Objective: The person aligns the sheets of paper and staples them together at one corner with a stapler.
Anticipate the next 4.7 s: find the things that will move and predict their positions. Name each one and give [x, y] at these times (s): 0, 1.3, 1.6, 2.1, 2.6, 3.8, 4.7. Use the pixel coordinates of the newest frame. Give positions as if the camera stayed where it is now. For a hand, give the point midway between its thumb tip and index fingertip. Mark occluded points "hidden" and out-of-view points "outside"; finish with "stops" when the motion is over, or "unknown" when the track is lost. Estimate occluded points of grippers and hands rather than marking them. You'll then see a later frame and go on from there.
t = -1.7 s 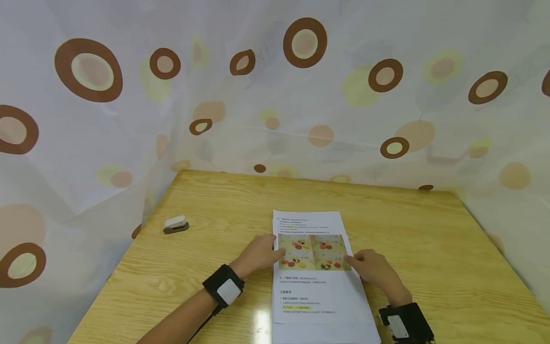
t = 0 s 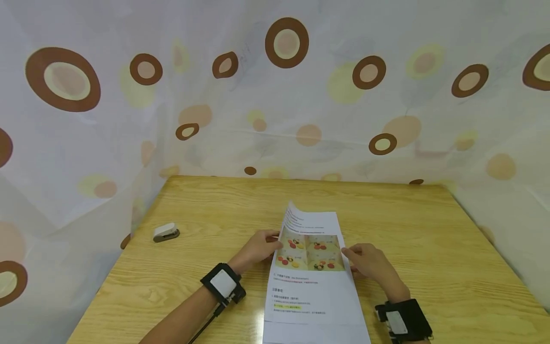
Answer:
stack of printed paper sheets: [310, 266] [316, 239] [321, 231] [328, 213] [328, 215] [324, 214] [325, 220]
left hand: [289, 235] [288, 213] [290, 215] [291, 202] [291, 206] [290, 213] [291, 216]
right hand: [349, 249] [356, 222] [363, 214] [374, 206] [373, 206] [364, 212] [363, 217]

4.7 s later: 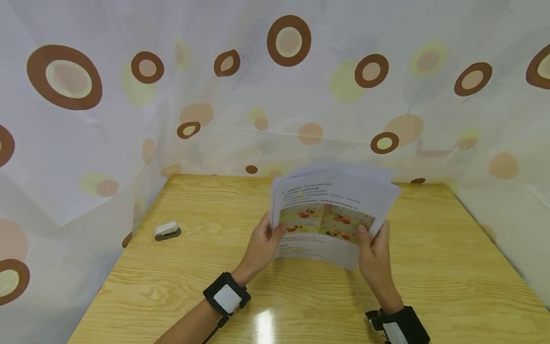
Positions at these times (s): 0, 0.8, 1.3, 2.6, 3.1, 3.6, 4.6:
stack of printed paper sheets: [327, 219] [326, 215] [324, 220] [315, 249] stops
small white stapler: [168, 231] [168, 231] [168, 231] [168, 231] hidden hidden [202, 222]
left hand: [293, 215] [295, 210] [294, 211] [267, 229] [202, 209] [188, 221] [208, 219]
right hand: [365, 216] [364, 213] [360, 215] [348, 238] stops

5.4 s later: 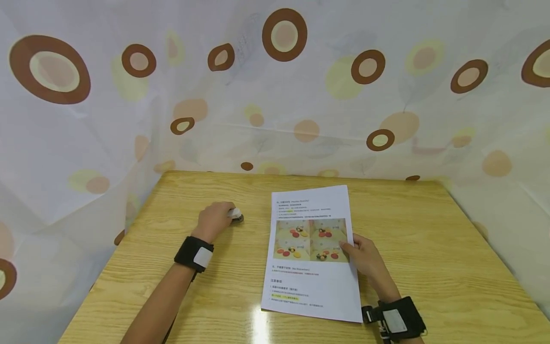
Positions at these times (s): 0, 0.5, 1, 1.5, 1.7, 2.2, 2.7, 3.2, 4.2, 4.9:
stack of printed paper sheets: [311, 248] [312, 249] [310, 248] [310, 250] [309, 251] [308, 253] [307, 254] [306, 254] [305, 254] [304, 259]
small white stapler: [235, 215] [254, 211] [262, 210] [264, 206] [266, 206] [269, 209] [270, 212] hidden hidden hidden
left hand: [242, 212] [260, 208] [269, 208] [271, 206] [272, 206] [276, 206] [276, 209] [280, 202] [285, 191] [284, 193]

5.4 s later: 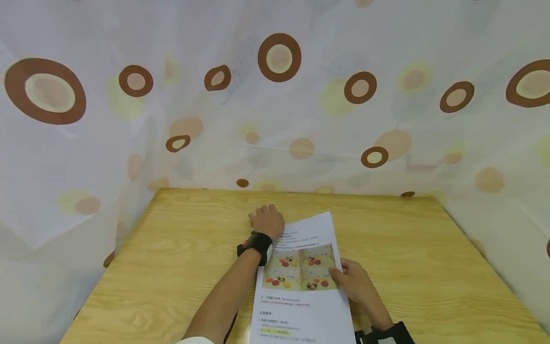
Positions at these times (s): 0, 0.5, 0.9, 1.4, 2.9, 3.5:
small white stapler: hidden [267, 230] [268, 227] [263, 228] [237, 234] [225, 242]
left hand: [282, 210] [281, 212] [277, 224] [273, 225] [248, 229] [237, 238]

